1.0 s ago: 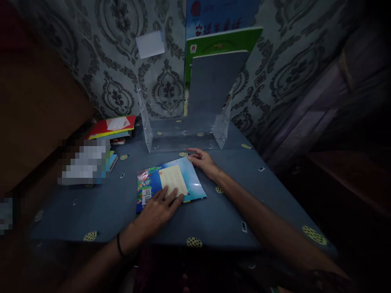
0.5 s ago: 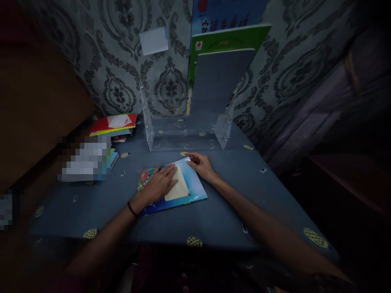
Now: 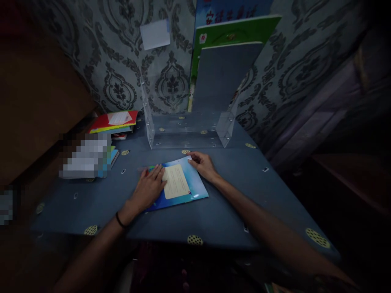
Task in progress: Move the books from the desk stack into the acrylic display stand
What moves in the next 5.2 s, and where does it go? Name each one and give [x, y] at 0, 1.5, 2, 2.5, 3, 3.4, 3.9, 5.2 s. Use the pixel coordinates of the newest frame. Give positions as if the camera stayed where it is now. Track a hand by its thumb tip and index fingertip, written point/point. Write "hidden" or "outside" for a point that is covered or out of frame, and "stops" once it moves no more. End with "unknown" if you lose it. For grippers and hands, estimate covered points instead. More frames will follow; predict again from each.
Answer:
blue picture book with a carp on the cover: [173, 183] [172, 184] [171, 182] [172, 184] [172, 184] [171, 184] [171, 183] [168, 160]
left hand: [165, 181]/[167, 169] [168, 175]/[170, 165] [198, 198]/[207, 189] [178, 182]/[178, 169] [151, 187]/[153, 173] [160, 215]/[167, 195] [178, 207]/[181, 188] [149, 151]/[152, 161]
right hand: [188, 160]/[185, 156] [192, 159]/[184, 154] [192, 158]/[184, 153] [190, 161]/[183, 155] [188, 164]/[182, 158] [187, 166]/[182, 159] [183, 174]/[178, 166] [180, 167]/[180, 163]

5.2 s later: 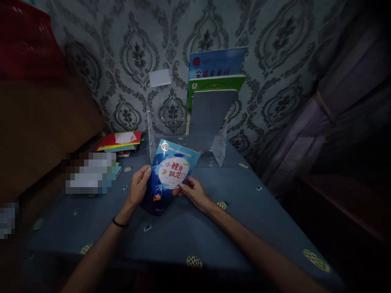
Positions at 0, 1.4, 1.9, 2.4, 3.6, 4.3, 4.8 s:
blue picture book with a carp on the cover: [169, 177] [177, 169] [179, 170] [180, 170] [178, 164] stops
right hand: [179, 183]/[179, 180] [185, 185]/[187, 167] [185, 188]/[187, 173] [190, 185]/[192, 170] [189, 181]/[188, 169] [189, 181]/[188, 170] [194, 177]/[194, 168]

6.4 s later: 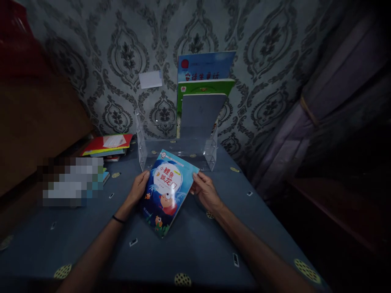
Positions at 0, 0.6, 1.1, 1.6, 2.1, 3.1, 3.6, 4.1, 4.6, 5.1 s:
blue picture book with a carp on the cover: [167, 191] [165, 181] [173, 169] [176, 169] [176, 169] [194, 136] [210, 89] [213, 89] [210, 100] [209, 100]
left hand: [152, 172]/[147, 181] [146, 169]/[143, 179] [157, 169]/[158, 172] [164, 171]/[160, 171] [164, 173]/[159, 173] [180, 142]/[178, 139] [186, 101]/[182, 104] [188, 99]/[186, 97] [188, 107]/[183, 110] [187, 109]/[184, 112]
right hand: [192, 173]/[189, 177] [175, 190]/[171, 189] [189, 176]/[186, 175] [197, 177]/[194, 177] [198, 177]/[194, 177] [214, 144]/[214, 146] [227, 102]/[223, 98] unknown

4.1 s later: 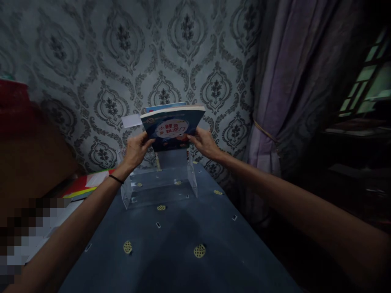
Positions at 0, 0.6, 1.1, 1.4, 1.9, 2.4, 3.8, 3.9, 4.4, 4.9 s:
blue picture book with a carp on the cover: [173, 130] [174, 137] [174, 137] [173, 137] [170, 137] [171, 145] stops
left hand: [154, 139]/[154, 138] [157, 144]/[155, 147] [157, 145]/[156, 148] [156, 145]/[155, 147] [156, 146]/[155, 147] [157, 151]/[154, 151] [157, 151]/[154, 153] [156, 149]/[153, 146] [154, 142]/[154, 136] [156, 146]/[155, 147]

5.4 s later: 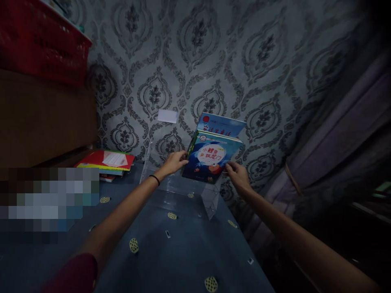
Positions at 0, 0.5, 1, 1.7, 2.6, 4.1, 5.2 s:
left hand: [187, 161]/[188, 156] [188, 165]/[185, 162] [187, 164]/[185, 163] [187, 164]/[184, 163] [184, 168]/[186, 163] [141, 244]/[151, 239] [63, 213]/[56, 198]
right hand: [224, 163]/[222, 163] [222, 167]/[222, 167] [222, 170]/[221, 169] [223, 170]/[220, 168] [226, 166]/[229, 156] [146, 247]/[137, 251] [137, 254]/[133, 251]

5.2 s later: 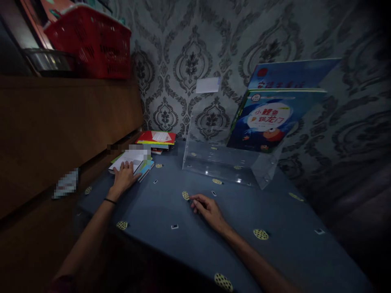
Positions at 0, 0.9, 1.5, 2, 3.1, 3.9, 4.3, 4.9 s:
thin white booklet: [129, 161] [150, 181] [187, 198] [200, 202] [200, 199] [205, 201] stops
left hand: [139, 172]/[132, 163] [153, 189]/[156, 189] [192, 198]/[197, 196] [187, 188]/[184, 190] [183, 188]/[185, 186] [193, 190]/[202, 188] [185, 188]/[194, 187] [164, 201]/[172, 206]
right hand: [192, 200]/[188, 199] [192, 200]/[188, 200] [200, 196]/[201, 185] [216, 192]/[213, 186] [200, 198]/[195, 189] [219, 200]/[216, 191] stops

